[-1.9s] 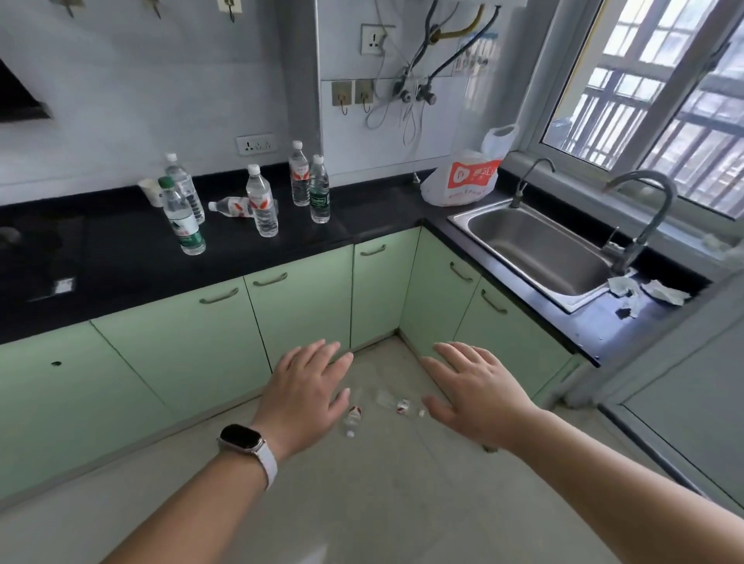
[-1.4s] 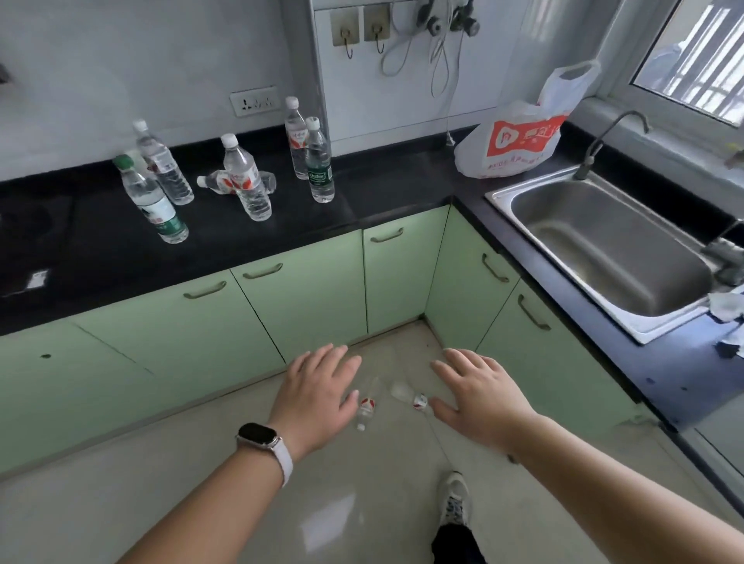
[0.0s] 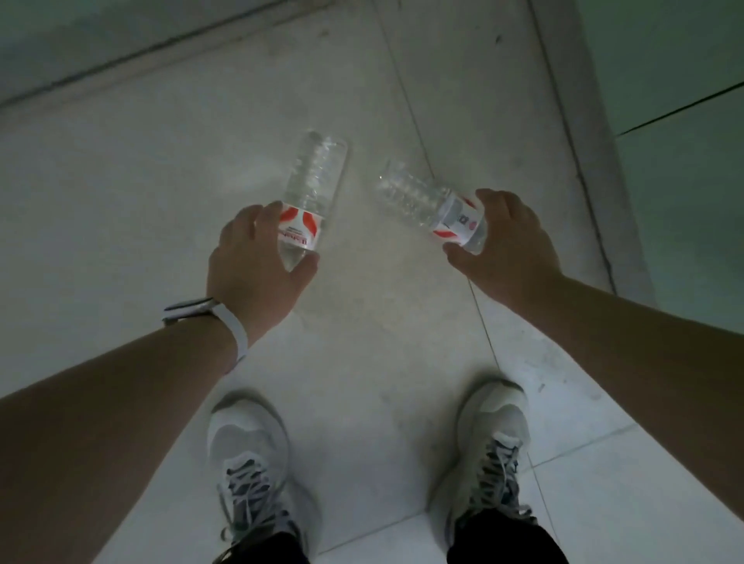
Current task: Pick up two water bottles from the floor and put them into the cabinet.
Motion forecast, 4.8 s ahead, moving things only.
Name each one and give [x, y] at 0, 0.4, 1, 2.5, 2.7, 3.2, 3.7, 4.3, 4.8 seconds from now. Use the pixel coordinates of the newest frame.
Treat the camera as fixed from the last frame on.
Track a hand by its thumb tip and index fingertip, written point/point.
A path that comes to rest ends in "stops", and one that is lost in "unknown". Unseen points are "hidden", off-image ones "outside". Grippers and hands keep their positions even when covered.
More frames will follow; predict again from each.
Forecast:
clear water bottle with red label and white cap: [310, 195] [311, 200] [297, 205] hidden hidden hidden hidden hidden hidden
clear water bottle with red label and white cap: [432, 207] [433, 210] [439, 187] hidden hidden hidden hidden hidden hidden
left hand: [311, 256]/[276, 209] [316, 260]/[277, 230] [279, 243]/[251, 191] unknown
right hand: [448, 246]/[480, 196] [454, 254]/[483, 223] [448, 215]/[488, 177] unknown

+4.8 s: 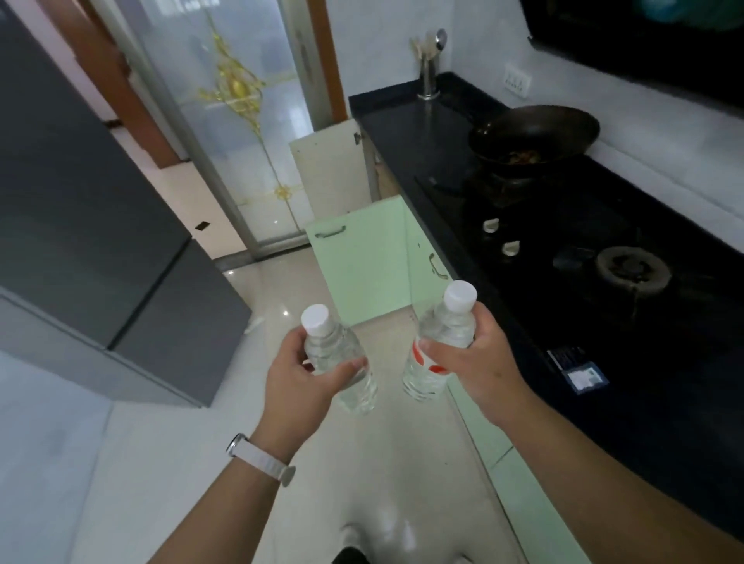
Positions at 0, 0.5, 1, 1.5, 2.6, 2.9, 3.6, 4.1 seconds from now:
clear water bottle with red label and white cap: [342, 361] [266, 286] [194, 232] [184, 200] [251, 132] [265, 124] [301, 120] [315, 126]
clear water bottle with red label and white cap: [438, 342] [337, 266] [246, 208] [232, 184] [276, 126] [279, 117] [315, 123] [329, 129]
left hand: [362, 362]/[331, 334] [279, 283]/[261, 269] [204, 230]/[189, 217] [193, 197]/[180, 190] [256, 134]/[255, 124] [268, 125]/[272, 117] [302, 123]/[307, 113] [316, 128]/[321, 120]
right hand: [420, 344]/[438, 310] [325, 268]/[337, 245] [236, 208]/[248, 190] [222, 183]/[233, 172] [268, 123]/[283, 120] [276, 118]/[286, 111] [313, 122]/[323, 117] [326, 130]/[335, 123]

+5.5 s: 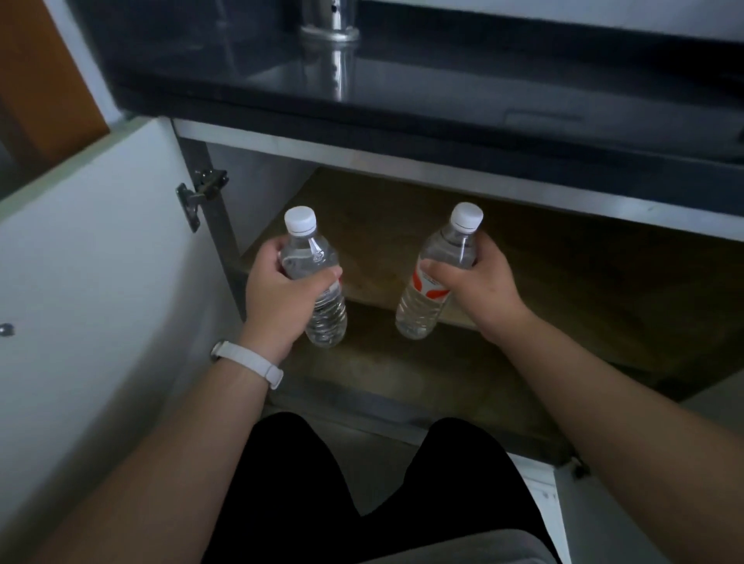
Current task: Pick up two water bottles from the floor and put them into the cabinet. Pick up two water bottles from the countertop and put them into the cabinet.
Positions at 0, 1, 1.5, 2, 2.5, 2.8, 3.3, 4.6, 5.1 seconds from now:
clear water bottle with red label and white cap: [315, 280] [367, 240] [367, 235] [372, 210] [375, 210] [375, 210] [375, 210] hidden hidden
clear water bottle with red label and white cap: [437, 273] [446, 248] [442, 243] [434, 217] [433, 216] [431, 216] [431, 216] hidden hidden
left hand: [339, 270]/[302, 238] [391, 234]/[357, 201] [383, 269]/[361, 242] [385, 231]/[369, 211] [387, 231]/[375, 213] [379, 267]/[373, 235] [332, 331]/[328, 301] unknown
right hand: [424, 265]/[444, 236] [430, 255]/[459, 225] [425, 267]/[449, 242] [419, 231]/[437, 209] [419, 234]/[429, 213] [432, 258]/[439, 235] [375, 315]/[381, 290] unknown

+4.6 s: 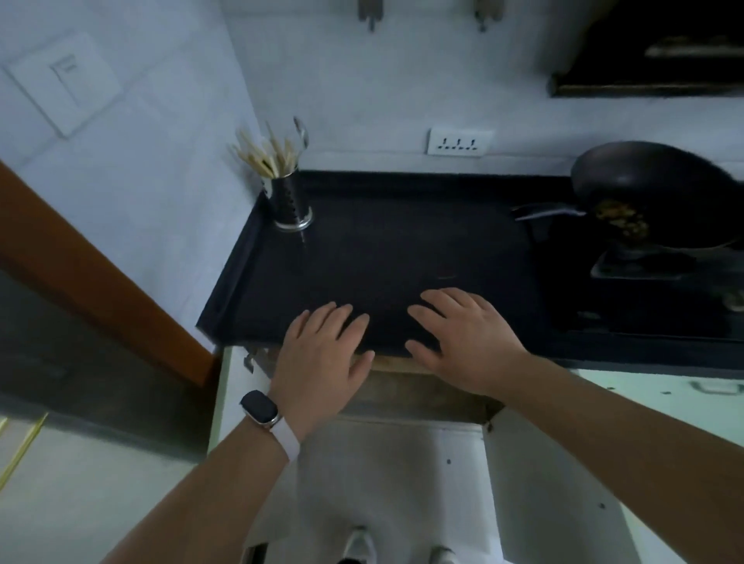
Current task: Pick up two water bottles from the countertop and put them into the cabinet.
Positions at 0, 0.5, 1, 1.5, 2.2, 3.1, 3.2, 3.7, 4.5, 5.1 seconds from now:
left hand: [367, 352]/[360, 323] [519, 357]/[522, 323] outside outside outside outside outside outside outside outside
right hand: [411, 343]/[415, 317] [593, 387]/[608, 363] outside outside unknown

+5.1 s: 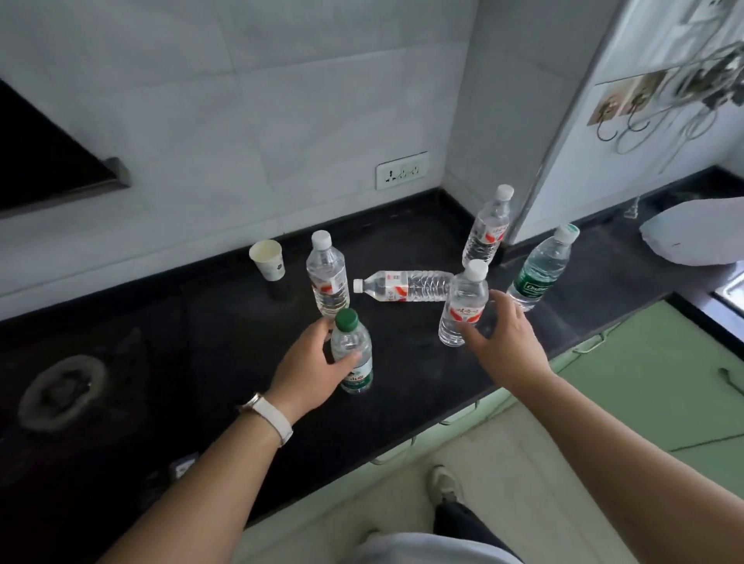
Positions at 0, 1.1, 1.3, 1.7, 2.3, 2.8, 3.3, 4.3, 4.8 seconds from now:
water bottle with green cap and green-white label: [352, 352] [355, 368] [342, 392] outside outside hidden hidden hidden hidden
clear water bottle with red label and white cap: [464, 305] [428, 308] [410, 324] [369, 420] outside outside hidden hidden hidden
left hand: [358, 354]/[348, 321] [386, 361]/[357, 343] [376, 383]/[340, 367] outside unknown
right hand: [457, 320]/[484, 295] [435, 313]/[441, 289] [421, 335]/[421, 299] [393, 465]/[378, 409] outside unknown

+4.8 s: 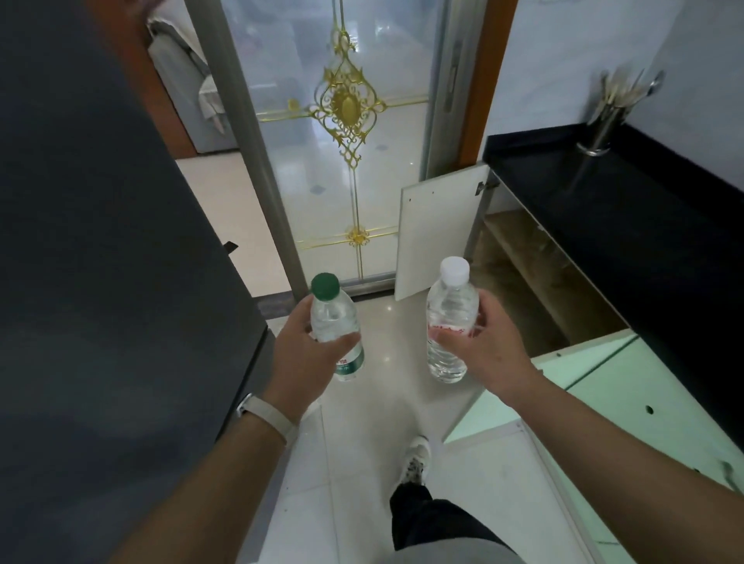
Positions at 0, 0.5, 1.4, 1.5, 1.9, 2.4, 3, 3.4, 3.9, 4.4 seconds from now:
water bottle with green cap and green-white label: [337, 328] [391, 208] [438, 156] [444, 158] [471, 169] [493, 230] [517, 255] [547, 248] [560, 256] [560, 253]
clear water bottle with red label and white cap: [450, 321] [471, 204] [471, 139] [476, 137] [506, 165] [519, 237] [530, 265] [553, 261] stops
left hand: [357, 335]/[334, 299] [404, 221]/[393, 197] [442, 161]/[446, 147] [449, 162]/[453, 151] [474, 178]/[479, 165] [495, 238]/[501, 227] [518, 258]/[523, 246] [548, 246]/[556, 233] [563, 252]/[572, 242] [554, 253]/[563, 242]
right hand: [428, 330]/[449, 299] [455, 222]/[472, 201] [464, 168]/[488, 160] [470, 169]/[494, 159] [497, 191]/[519, 187] [512, 251]/[529, 253] [535, 274]/[552, 274] [563, 265]/[586, 269] [570, 263]/[593, 267] [565, 269]/[584, 273]

